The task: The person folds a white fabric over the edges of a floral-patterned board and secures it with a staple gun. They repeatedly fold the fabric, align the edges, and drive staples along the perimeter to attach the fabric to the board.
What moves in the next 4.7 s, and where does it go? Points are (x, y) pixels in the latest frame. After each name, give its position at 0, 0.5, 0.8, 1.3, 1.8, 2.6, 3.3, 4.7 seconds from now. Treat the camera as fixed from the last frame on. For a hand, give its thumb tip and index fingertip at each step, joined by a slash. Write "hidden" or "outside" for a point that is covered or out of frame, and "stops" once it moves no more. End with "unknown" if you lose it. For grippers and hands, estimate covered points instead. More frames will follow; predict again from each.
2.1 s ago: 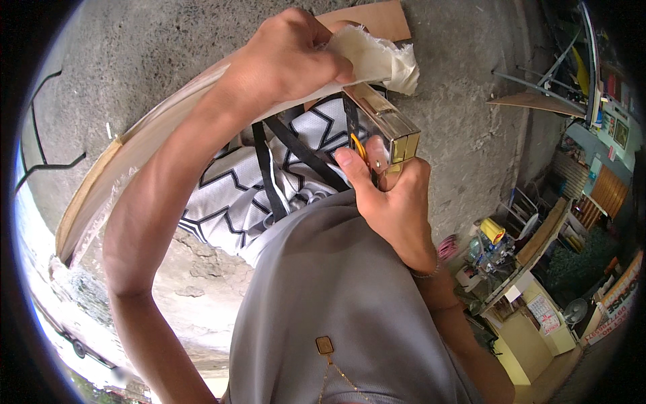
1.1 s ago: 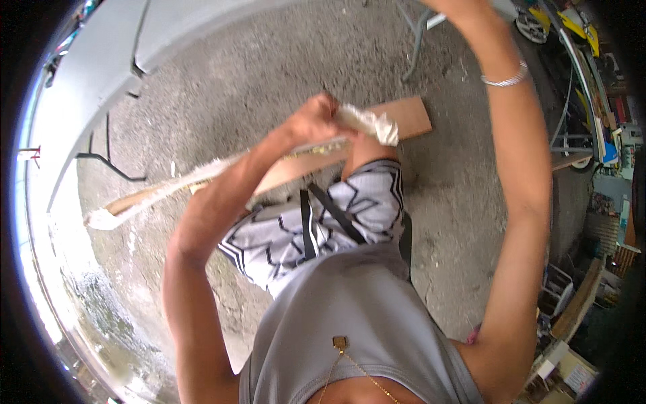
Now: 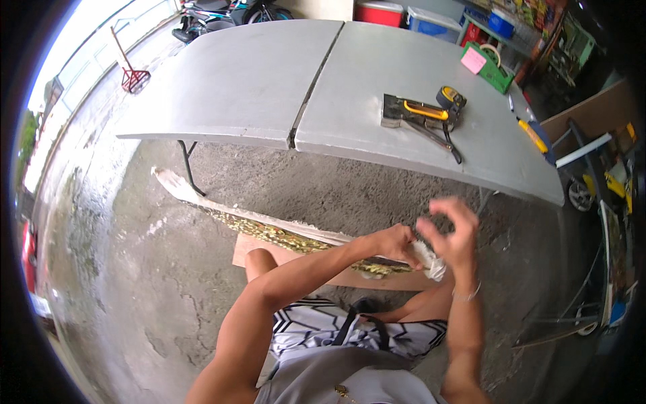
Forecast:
floral board with white fabric edges: (293, 237) (311, 245) (309, 241) (376, 242) (403, 250) (392, 245) (395, 242) (372, 242)
left hand: (417, 267)/(412, 254) (298, 234)/(291, 216) (309, 226)/(298, 213) (347, 241)/(337, 230) (438, 253)/(434, 225) (460, 247)/(454, 241) (457, 241)/(455, 235) (455, 248)/(446, 243)
right hand: (422, 221)/(434, 202) (417, 263)/(423, 258) (438, 252)/(449, 240) (469, 253)/(472, 245) (467, 241)/(471, 239) (466, 246)/(469, 240) (465, 243)/(468, 234) (470, 240)/(473, 236)

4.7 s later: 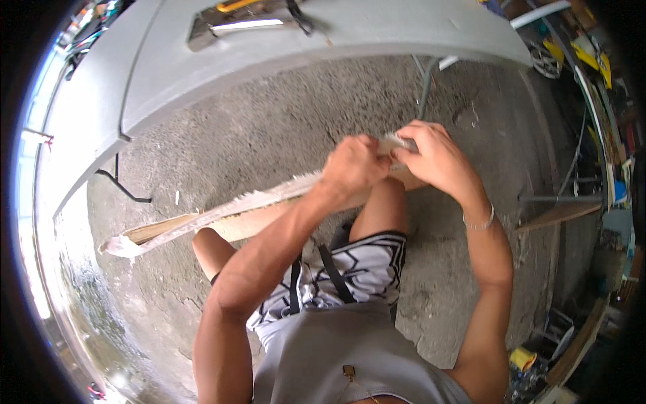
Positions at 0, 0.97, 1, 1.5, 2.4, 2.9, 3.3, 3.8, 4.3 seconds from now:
metal staple gun with yellow grip: (242, 17) (521, 72) (529, 78) (426, 226) (422, 226) (422, 227) (462, 224) outside hidden
floral board with white fabric edges: (264, 199) (252, 209) (254, 204) (297, 211) (300, 190) (292, 192) (280, 196) (247, 212) (299, 195)
left hand: (385, 160)/(373, 155) (394, 167)/(381, 152) (398, 169)/(383, 155) (394, 181)/(381, 164) (399, 186)/(388, 181) (400, 190)/(385, 175) (397, 184)/(384, 170) (396, 175)/(380, 162) (391, 167)/(381, 148)

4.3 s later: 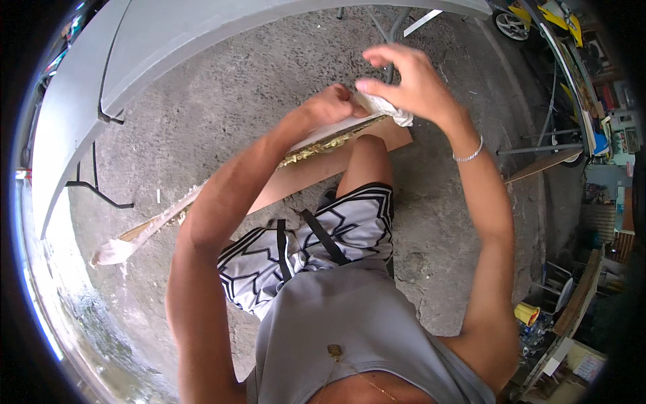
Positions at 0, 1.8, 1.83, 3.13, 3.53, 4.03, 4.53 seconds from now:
floral board with white fabric edges: (278, 160) (234, 151) (235, 150) (234, 148) (259, 148) (229, 156) (222, 162)
left hand: (367, 118)/(355, 105) (335, 86)/(324, 80) (334, 86)/(323, 80) (328, 82)/(319, 77) (335, 84)/(320, 78) (345, 91)/(330, 85) (352, 90)/(340, 88)
right hand: (365, 81)/(371, 57) (342, 83)/(342, 74) (341, 83)/(341, 75) (344, 77)/(344, 71) (345, 85)/(345, 82) (357, 77)/(364, 70) outside

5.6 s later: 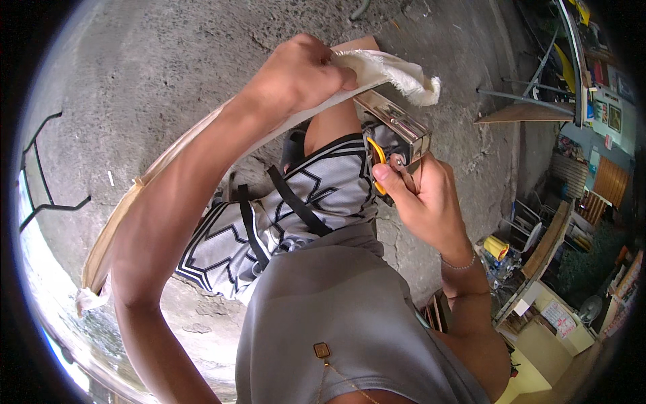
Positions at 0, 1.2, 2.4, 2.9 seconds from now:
floral board with white fabric edges: (227, 141) (202, 136) (195, 123) (177, 139)
left hand: (348, 82)/(331, 69) (353, 83)/(328, 67) (312, 28)/(294, 15) (286, 35)/(264, 17)
right hand: (379, 171)/(393, 161) (360, 152)/(384, 165) outside (300, 8)/outside

